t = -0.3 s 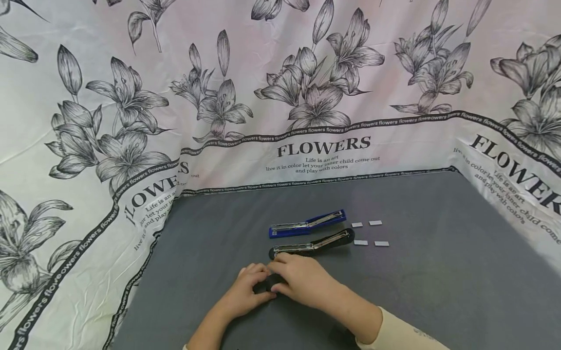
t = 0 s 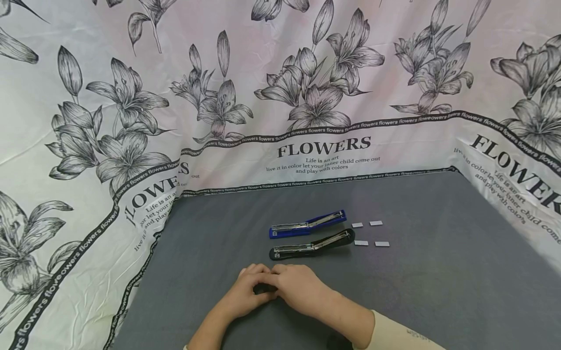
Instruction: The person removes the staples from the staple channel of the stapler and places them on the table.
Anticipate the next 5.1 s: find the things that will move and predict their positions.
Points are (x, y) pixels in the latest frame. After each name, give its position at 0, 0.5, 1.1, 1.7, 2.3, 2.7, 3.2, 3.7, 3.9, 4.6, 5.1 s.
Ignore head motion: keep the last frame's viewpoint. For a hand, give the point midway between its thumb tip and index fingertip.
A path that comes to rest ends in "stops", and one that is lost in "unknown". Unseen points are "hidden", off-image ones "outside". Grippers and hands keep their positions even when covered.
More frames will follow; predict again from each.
black stapler: (266, 288) (285, 285) (305, 284) (310, 284) (309, 284) (303, 284) (302, 285) (301, 283) (302, 283) (312, 282) (312, 282)
silver staple strip: hidden hidden (293, 283) (293, 283) (293, 283) (293, 283) (292, 283) (290, 281) (291, 279) (343, 249) (370, 267)
right hand: (273, 285) (286, 272) (334, 262) (350, 267) (311, 280) (304, 290) (301, 286) (297, 278) (299, 275) (352, 249) (379, 266)

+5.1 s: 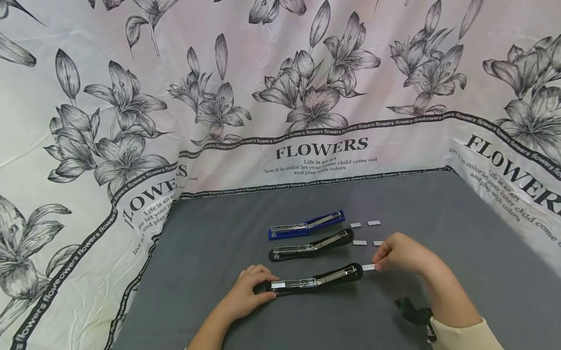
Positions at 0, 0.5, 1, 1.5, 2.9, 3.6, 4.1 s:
black stapler: (312, 282) (312, 283) (312, 283) (312, 283) (326, 278) (298, 286) (312, 282)
silver staple strip: (278, 285) (278, 285) (278, 285) (278, 285) (277, 284) (286, 278) (337, 264)
right hand: (378, 265) (379, 273) (373, 258) (338, 245) (284, 281) (291, 273) (345, 260)

